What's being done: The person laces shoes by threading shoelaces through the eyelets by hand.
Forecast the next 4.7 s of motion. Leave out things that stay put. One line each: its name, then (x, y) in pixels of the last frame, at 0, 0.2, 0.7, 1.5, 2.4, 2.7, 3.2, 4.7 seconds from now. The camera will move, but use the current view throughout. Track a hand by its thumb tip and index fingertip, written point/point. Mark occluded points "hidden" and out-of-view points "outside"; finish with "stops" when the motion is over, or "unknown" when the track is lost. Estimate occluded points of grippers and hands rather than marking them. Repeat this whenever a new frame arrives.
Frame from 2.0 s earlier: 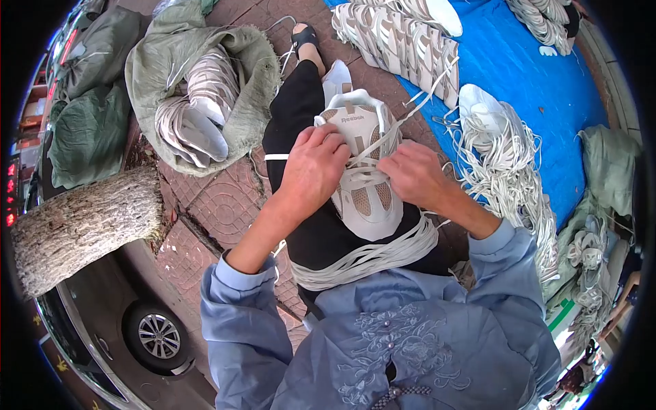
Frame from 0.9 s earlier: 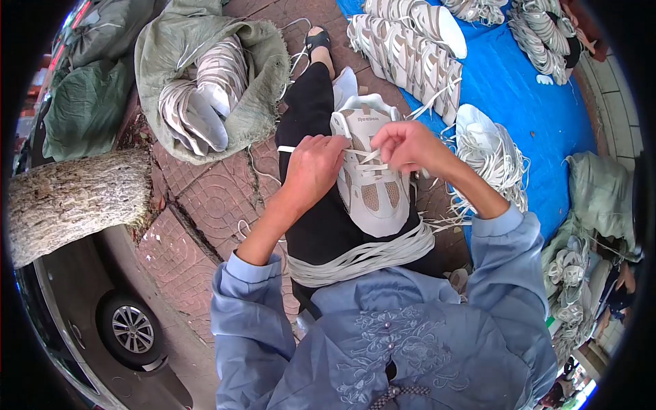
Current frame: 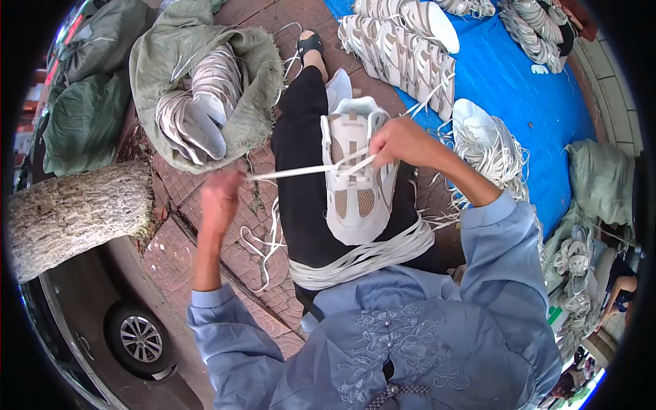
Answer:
white and beige sneaker upper: (357, 174) (361, 174) (367, 168) (384, 152) (365, 171) (363, 171) (360, 173) (373, 173)
white shoelace: (346, 169) (351, 170) (359, 164) (382, 156) (357, 169) (353, 172) (357, 180) (368, 176)
left hand: (236, 185)/(240, 181) (224, 179)/(225, 175) (188, 136)/(193, 127) (72, 271)/(75, 269) (328, 159)/(332, 155) (334, 168)/(335, 164) (339, 176)/(333, 177) (344, 163)/(345, 172)
right hand: (382, 167)/(384, 161) (398, 148)/(403, 149) (443, 104)/(435, 98) (608, 136)/(604, 129) (359, 161)/(355, 159) (357, 168)/(355, 169) (373, 175)/(369, 172) (388, 168)/(388, 159)

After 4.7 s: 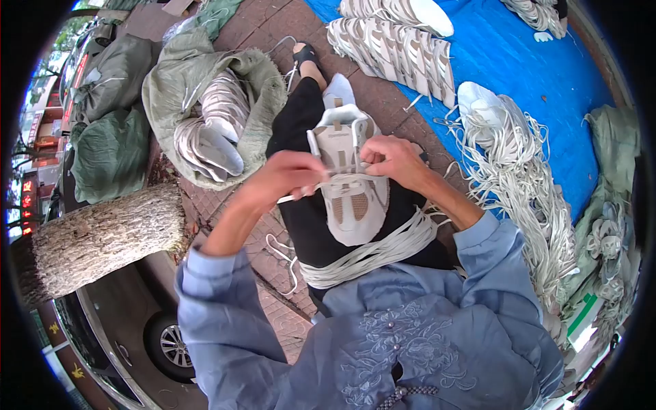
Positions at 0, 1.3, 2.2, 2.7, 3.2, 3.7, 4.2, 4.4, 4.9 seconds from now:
white shoelace: (346, 179) (342, 169) (342, 161) (336, 163) (340, 162) (337, 165) (344, 164) (343, 165) (349, 161)
left hand: (314, 172)/(318, 179) (326, 183)/(328, 171) (249, 163)/(252, 157) (268, 163)/(267, 157) (260, 171)/(260, 170) (257, 177)/(259, 172) (252, 180)/(254, 174) (238, 183)/(240, 179) (199, 173)/(204, 163)
right hand: (370, 168)/(369, 160) (365, 156)/(351, 146) (389, 136)/(383, 136) (360, 165)/(353, 162) (375, 143)/(357, 137) (363, 165)/(351, 160) (373, 151)/(355, 145) (374, 142)/(362, 138) (409, 128)/(400, 120)

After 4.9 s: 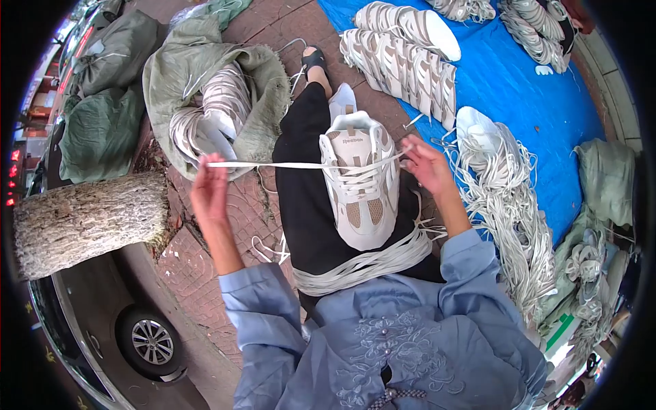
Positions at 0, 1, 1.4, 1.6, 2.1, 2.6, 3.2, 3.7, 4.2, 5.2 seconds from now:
white shoelace: (357, 171) (353, 175) (353, 175) (346, 178) (343, 179) (356, 179) (368, 176) (364, 184) (359, 188) (341, 173)
left hand: (199, 164)/(205, 155) (109, 210)/(111, 209) (304, 162)/(304, 156) (321, 171)/(319, 168) (327, 178)/(326, 175) (332, 175)/(327, 174) (361, 170)/(359, 166) (366, 159)/(369, 162) (365, 171)/(363, 174) (134, 125)/(138, 113)
right hand: (416, 146)/(407, 137) (601, 128)/(599, 123) (421, 140)/(410, 133) (359, 173)/(348, 165) (352, 185)/(341, 174) (386, 161)/(380, 154) (390, 165)/(389, 162) (384, 172)/(387, 170) (382, 169)/(384, 167) (398, 108)/(391, 107)

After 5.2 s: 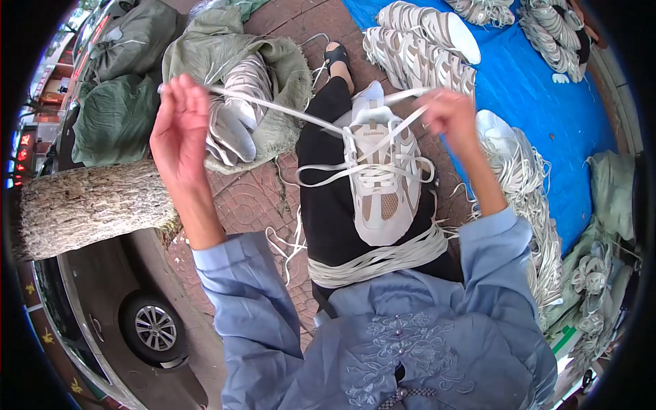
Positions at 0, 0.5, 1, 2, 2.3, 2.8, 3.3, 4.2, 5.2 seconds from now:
white shoelace: (371, 164) (374, 156) (378, 157) (376, 158) (378, 157) (385, 157) (384, 156) (378, 158) (355, 164)
left hand: (161, 103)/(166, 92) (253, 133)/(248, 124) (342, 154)/(356, 136) (301, 147)/(303, 138) (356, 170)/(356, 162) (372, 175)/(369, 175) (362, 170)/(363, 167) (358, 165)/(358, 162) (104, 85)/(115, 70)
right hand: (425, 105)/(418, 104) (497, 69)/(493, 73) (526, 65)/(524, 70) (546, 73)/(540, 73) (546, 52)/(536, 51) (518, 61)/(511, 65) (502, 62)/(495, 67) (543, 77)/(542, 83) (364, 140)/(349, 126)

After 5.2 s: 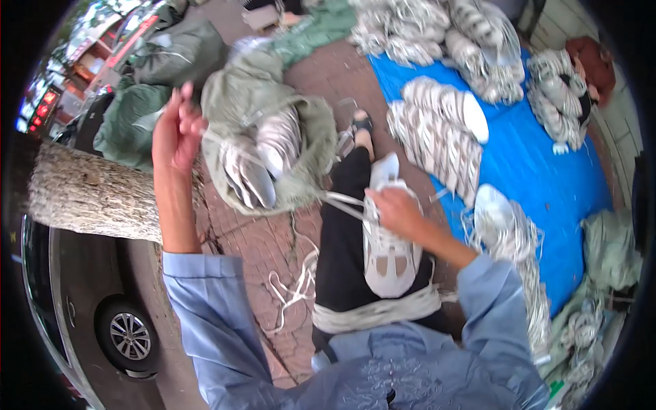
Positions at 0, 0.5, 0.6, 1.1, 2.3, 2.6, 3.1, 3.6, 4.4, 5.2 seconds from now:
white shoelace: (379, 228) (389, 234) (387, 238) (396, 241) (389, 238) (390, 236) (391, 233) (391, 236) (388, 238) (391, 241)
left hand: (176, 97)/(190, 88) (166, 215)/(167, 215) (160, 214)/(161, 214) (132, 189)/(134, 186) (377, 226)/(383, 220) (378, 224)/(382, 219) (380, 221)/(383, 217) (379, 223)/(381, 219) (378, 225)/(381, 220) (384, 225)/(386, 222)
right hand: (383, 208)/(373, 195) (519, 130)/(517, 118) (571, 127)/(569, 112) (618, 178)/(617, 167) (396, 225)/(402, 225) (399, 221)/(401, 222) (400, 219)/(399, 219) (399, 217)/(399, 217) (397, 219)/(396, 218) (395, 218)/(393, 213)

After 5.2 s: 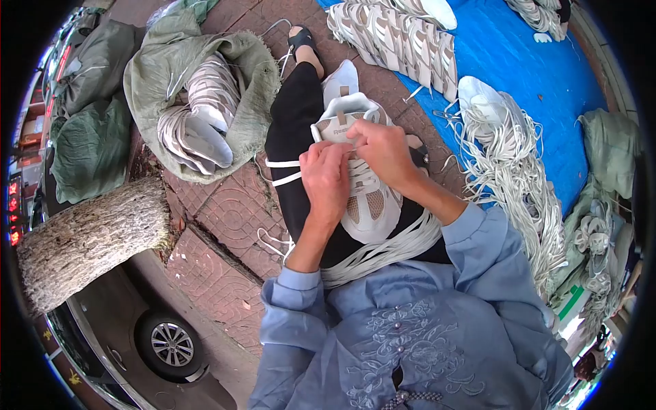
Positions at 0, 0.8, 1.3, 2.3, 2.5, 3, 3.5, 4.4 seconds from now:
white shoelace: (360, 172) (352, 172) (356, 169) (360, 172) (360, 173) (365, 176) (366, 177) (302, 178)
left hand: (345, 154)/(345, 150) (334, 156)/(337, 154) (337, 151)/(338, 149) (343, 158)/(345, 151) (345, 156)/(352, 145) (348, 154)/(356, 146) (352, 168)/(354, 151) (352, 184)/(355, 163)
right hand: (358, 140)/(353, 135) (357, 145)/(352, 136) (361, 147)/(355, 137) (357, 148)/(357, 141) (362, 147)/(361, 138) (366, 151)/(364, 137) (366, 159)/(360, 141) (346, 152)/(347, 143)

